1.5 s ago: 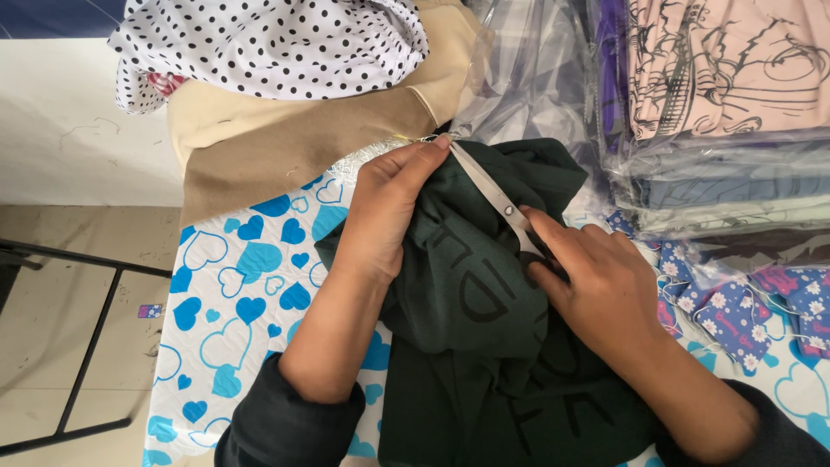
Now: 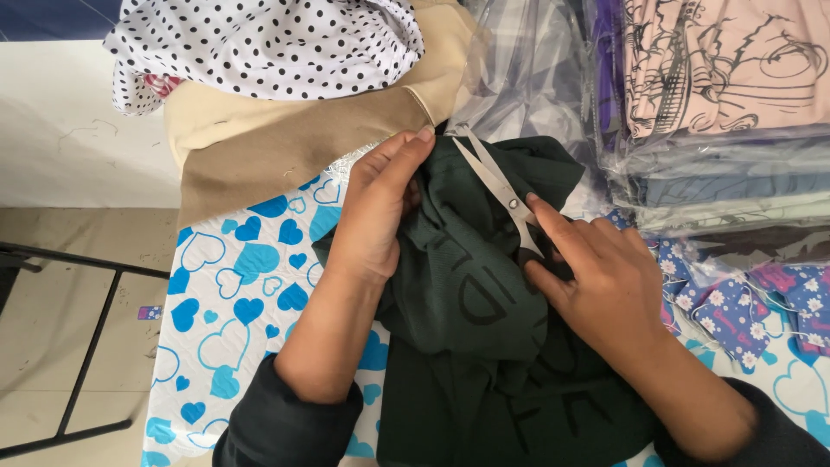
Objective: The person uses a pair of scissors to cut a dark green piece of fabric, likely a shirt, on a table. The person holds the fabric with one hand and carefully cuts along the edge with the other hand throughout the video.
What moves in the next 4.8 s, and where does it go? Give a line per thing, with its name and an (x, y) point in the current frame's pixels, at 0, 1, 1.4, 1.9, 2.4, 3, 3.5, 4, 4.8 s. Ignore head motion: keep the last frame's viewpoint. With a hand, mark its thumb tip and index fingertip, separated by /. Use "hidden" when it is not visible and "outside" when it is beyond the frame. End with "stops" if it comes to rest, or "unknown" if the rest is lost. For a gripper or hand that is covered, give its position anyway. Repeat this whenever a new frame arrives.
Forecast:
black-handled scissors: (515, 208) (519, 206) (564, 184) (563, 187) (534, 204) (522, 207) stops
left hand: (429, 130)/(411, 173) (402, 126)/(394, 163) (462, 159)/(425, 170) (520, 240)/(494, 191) (471, 158)/(481, 173) (469, 153)/(482, 163) (460, 148)/(479, 151) (464, 151)/(459, 182) (462, 147)/(470, 173)
right hand: (536, 251)/(535, 204) (545, 248)/(540, 208) (540, 243)/(554, 201) (536, 241)/(546, 204) (526, 249)/(543, 205) stops

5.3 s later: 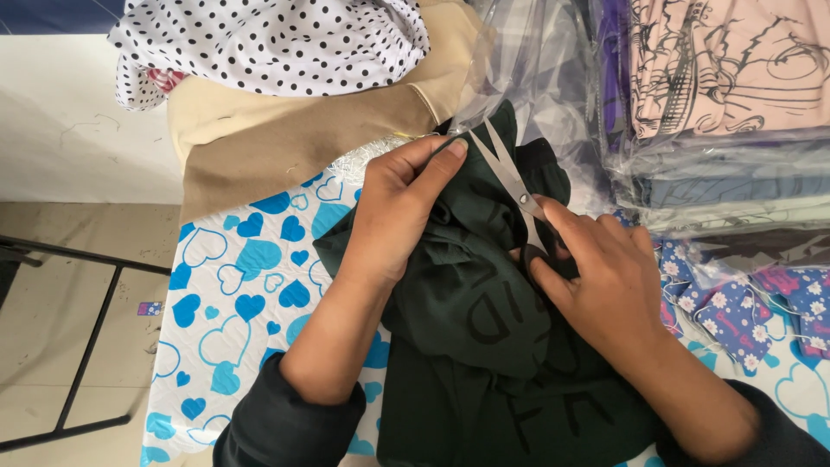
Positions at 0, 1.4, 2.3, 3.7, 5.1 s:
left hand: (462, 147)/(471, 171) (461, 148)/(469, 148) (453, 141)/(458, 161) (457, 148)/(462, 149) (450, 146)/(449, 128)
right hand: (536, 249)/(541, 209) (546, 255)/(538, 215) (551, 250)/(547, 214) (558, 241)/(547, 214) (546, 251)/(538, 223)

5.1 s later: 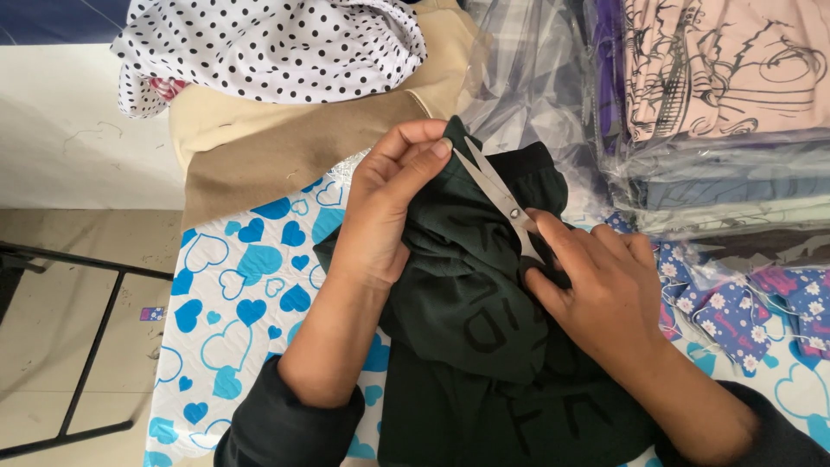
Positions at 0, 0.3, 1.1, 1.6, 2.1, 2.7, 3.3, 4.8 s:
black-handled scissors: (516, 217) (514, 216) (519, 212) (515, 214) (524, 210) (501, 228) (515, 218) (516, 216)
left hand: (446, 148)/(445, 131) (443, 148)/(441, 122) (437, 145)/(441, 121) (446, 151)/(449, 130) (446, 151)/(452, 129) (429, 130)/(437, 140) (445, 150)/(423, 109) (453, 161)/(430, 109)

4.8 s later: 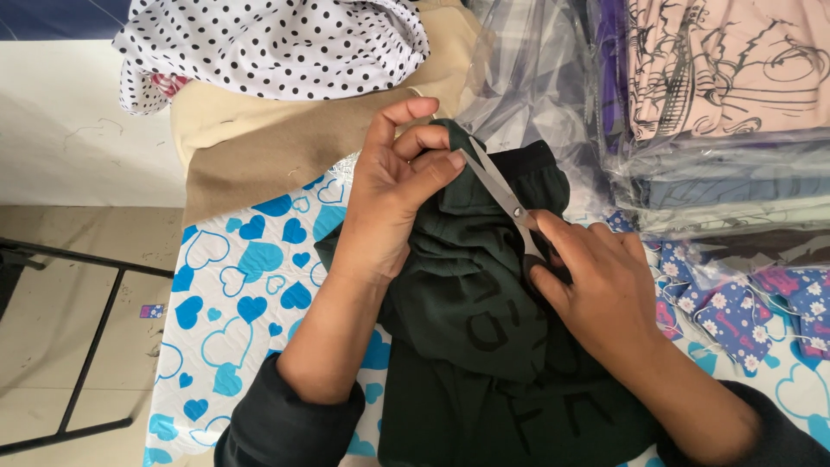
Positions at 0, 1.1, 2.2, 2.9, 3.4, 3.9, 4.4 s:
black-handled scissors: (519, 215) (518, 218) (539, 212) (529, 206) (527, 206) (532, 205) (505, 225)
left hand: (458, 160)/(435, 108) (459, 161)/(446, 116) (456, 148)/(437, 98) (469, 159)/(449, 95) (469, 157)/(447, 92) (470, 157)/(451, 98) (427, 146)/(437, 150)
right hand: (544, 261)/(535, 226) (538, 268)/(532, 227) (528, 252)/(542, 225) (547, 246)/(543, 212) (540, 250)/(542, 217) (543, 257)/(547, 219) (534, 269)/(521, 226)

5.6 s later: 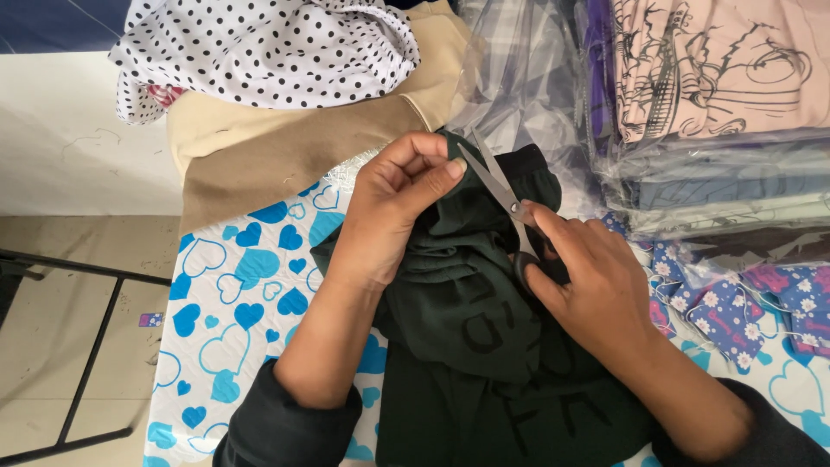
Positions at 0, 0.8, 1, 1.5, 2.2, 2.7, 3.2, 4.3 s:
left hand: (460, 169)/(453, 158) (467, 184)/(455, 173) (448, 154)/(448, 177) (438, 150)/(442, 171) (468, 169)/(467, 170) (473, 172)/(471, 174) stops

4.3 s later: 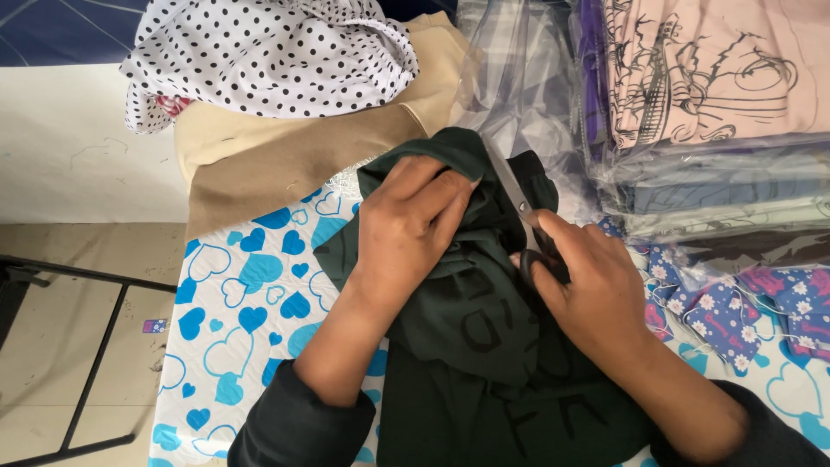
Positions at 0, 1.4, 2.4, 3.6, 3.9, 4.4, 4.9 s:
black-handled scissors: (524, 210) (531, 187) (562, 184) (494, 221) (500, 226) (509, 219) (516, 212)
dark green garment with lettering: (480, 315) (478, 321) (482, 290) (468, 327) (476, 330) (488, 346) (494, 348)
left hand: (468, 178)/(473, 179) (494, 180)/(467, 178) (503, 181)/(477, 224) (441, 164)/(421, 146) (439, 161)/(433, 146) (446, 173)/(428, 145) (458, 185)/(438, 143)
right hand: (527, 255)/(531, 211) (534, 238)/(535, 198) (509, 220)/(526, 192) (490, 266)/(496, 219) (502, 279)/(514, 230) (525, 265)/(527, 222) (533, 255)/(536, 209)

